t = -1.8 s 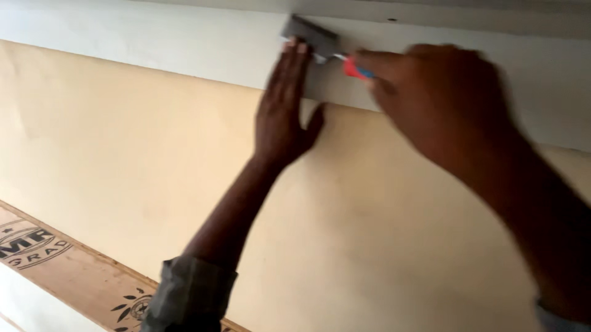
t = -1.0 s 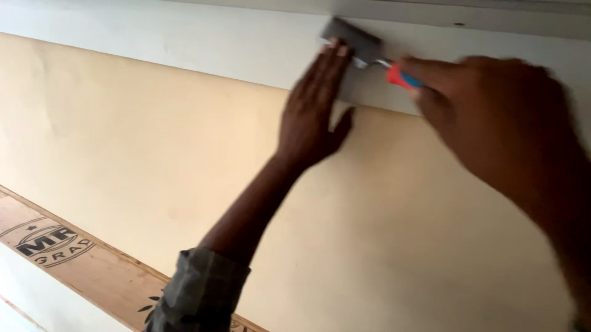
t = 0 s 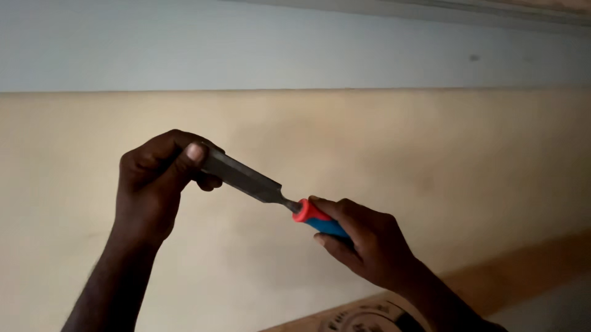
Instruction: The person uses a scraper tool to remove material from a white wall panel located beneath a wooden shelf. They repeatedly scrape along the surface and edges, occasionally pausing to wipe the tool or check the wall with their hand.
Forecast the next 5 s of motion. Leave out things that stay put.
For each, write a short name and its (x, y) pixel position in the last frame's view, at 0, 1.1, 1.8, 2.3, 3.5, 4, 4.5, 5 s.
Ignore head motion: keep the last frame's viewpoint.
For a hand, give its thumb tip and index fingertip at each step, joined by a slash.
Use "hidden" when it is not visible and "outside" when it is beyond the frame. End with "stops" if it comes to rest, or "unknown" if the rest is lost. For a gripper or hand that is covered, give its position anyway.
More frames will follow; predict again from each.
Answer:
chisel with red and blue handle: (286, 203) (270, 132) (207, 125) (184, 134) (144, 150) (131, 146) (139, 137) (130, 139)
left hand: (197, 145)/(211, 156) (229, 220)/(241, 161) (200, 212)/(203, 141) (187, 219)/(178, 151) (151, 237)/(129, 181) (140, 231)/(113, 179) (146, 222)/(118, 169) (139, 213)/(106, 168)
right hand: (319, 234)/(316, 196) (279, 167)/(308, 137) (210, 169)/(234, 121) (182, 183)/(207, 132) (143, 212)/(166, 155) (132, 206)/(155, 145) (147, 197)/(168, 143) (136, 190)/(157, 135)

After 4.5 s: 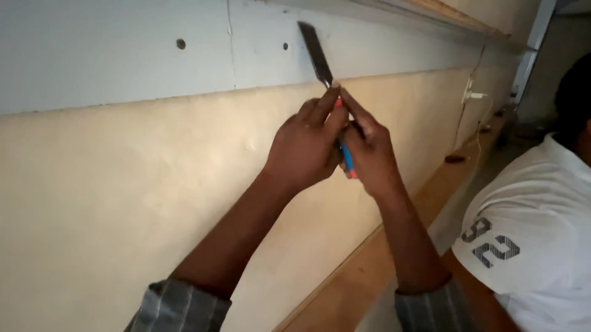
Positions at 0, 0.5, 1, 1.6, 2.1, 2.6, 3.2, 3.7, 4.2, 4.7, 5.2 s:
chisel with red and blue handle: (332, 93) (333, 94) (331, 86) (336, 73) (336, 72) (335, 62) (331, 53) (340, 33) (340, 17) (328, 6) (326, 43)
left hand: (335, 149)/(340, 110) (337, 142)/(343, 107) (336, 135)/(339, 106) (337, 124)/(345, 85) (339, 124)/(343, 88) (335, 117)/(343, 82) (332, 109)/(340, 72) (343, 86)/(350, 54) (347, 64)/(352, 28) (335, 60)/(339, 23) (330, 64)/(331, 39)
right hand: (345, 128)/(342, 96) (344, 123)/(341, 91) (345, 114)/(341, 81) (345, 102)/(344, 69) (344, 105)/(344, 71) (342, 96)/(341, 65) (339, 88)/(338, 56) (346, 70)/(349, 33) (344, 46)/(344, 12) (331, 41)/(330, 15) (330, 49)/(329, 18)

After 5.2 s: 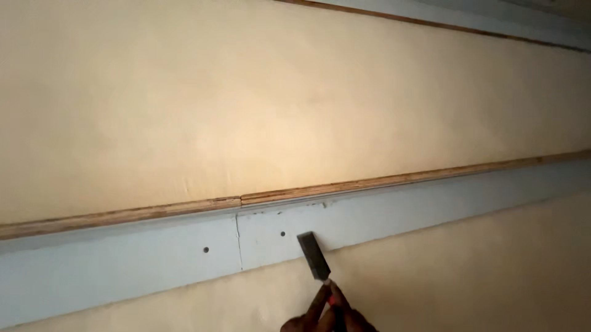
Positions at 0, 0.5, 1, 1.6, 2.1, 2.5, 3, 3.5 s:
chisel with red and blue handle: (328, 286) (333, 250) (326, 267) (327, 269) (311, 270) (312, 281) (309, 282) (324, 291)
left hand: (331, 308)/(332, 284) (335, 296)/(336, 265) (335, 304)/(335, 279) (330, 309)/(333, 281) (316, 317)/(318, 288) (316, 327)/(317, 299) (311, 327)/(311, 292) (313, 277)/(302, 259)
right hand: (334, 290)/(333, 260) (339, 281)/(336, 253) (328, 292)/(328, 260) (328, 290)/(330, 254) (319, 303)/(320, 269) (318, 311)/(319, 273) (315, 315)/(326, 287) outside/(341, 302)

